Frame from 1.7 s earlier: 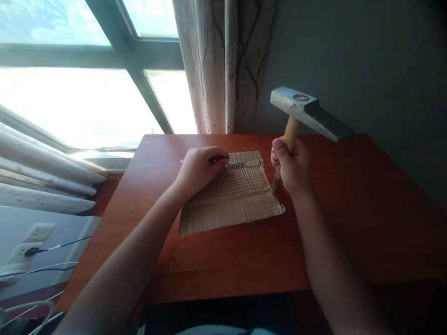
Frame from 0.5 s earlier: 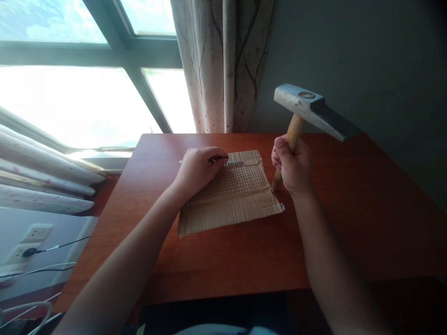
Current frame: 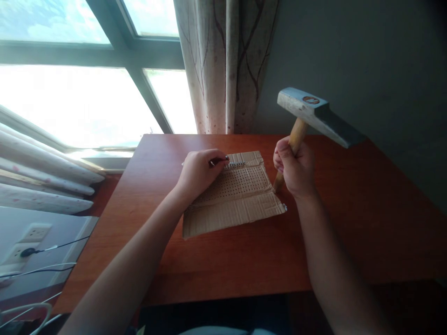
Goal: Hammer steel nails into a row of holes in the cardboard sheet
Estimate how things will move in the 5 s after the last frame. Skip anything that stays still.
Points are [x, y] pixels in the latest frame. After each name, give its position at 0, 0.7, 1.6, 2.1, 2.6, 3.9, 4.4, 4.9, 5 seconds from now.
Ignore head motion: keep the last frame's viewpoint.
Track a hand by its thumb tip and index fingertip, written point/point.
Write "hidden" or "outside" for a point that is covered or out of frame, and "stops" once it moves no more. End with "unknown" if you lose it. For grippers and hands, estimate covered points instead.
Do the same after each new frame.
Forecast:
wooden-handled hammer: [298, 134] [275, 153] [261, 152] [261, 157] [264, 153] [258, 162] [259, 164] [272, 155] [277, 155]
left hand: [225, 162]/[227, 162] [226, 162]/[229, 162] [226, 163]/[229, 163] [227, 167]/[228, 165] [229, 180]/[231, 176] stops
right hand: [281, 141]/[281, 154] [264, 159]/[276, 168] [253, 158]/[270, 166] [252, 162]/[265, 171] [256, 159]/[274, 169] [250, 166]/[257, 174] [249, 167]/[254, 173] [260, 158]/[267, 166] [265, 157]/[273, 167]

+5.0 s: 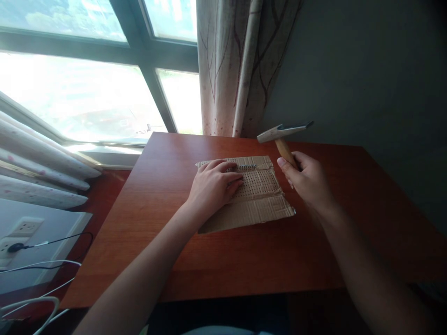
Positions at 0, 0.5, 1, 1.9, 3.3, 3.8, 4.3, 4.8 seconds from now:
wooden-handled hammer: [289, 159] [275, 166] [272, 166] [273, 167] [288, 164] [312, 180] [305, 191] [291, 191]
right hand: [279, 161]/[285, 171] [268, 168]/[275, 178] [264, 169]/[272, 179] [265, 170]/[273, 179] [279, 167]/[287, 177] [299, 166]/[296, 162] [291, 177]/[294, 173] [279, 177]/[281, 172]

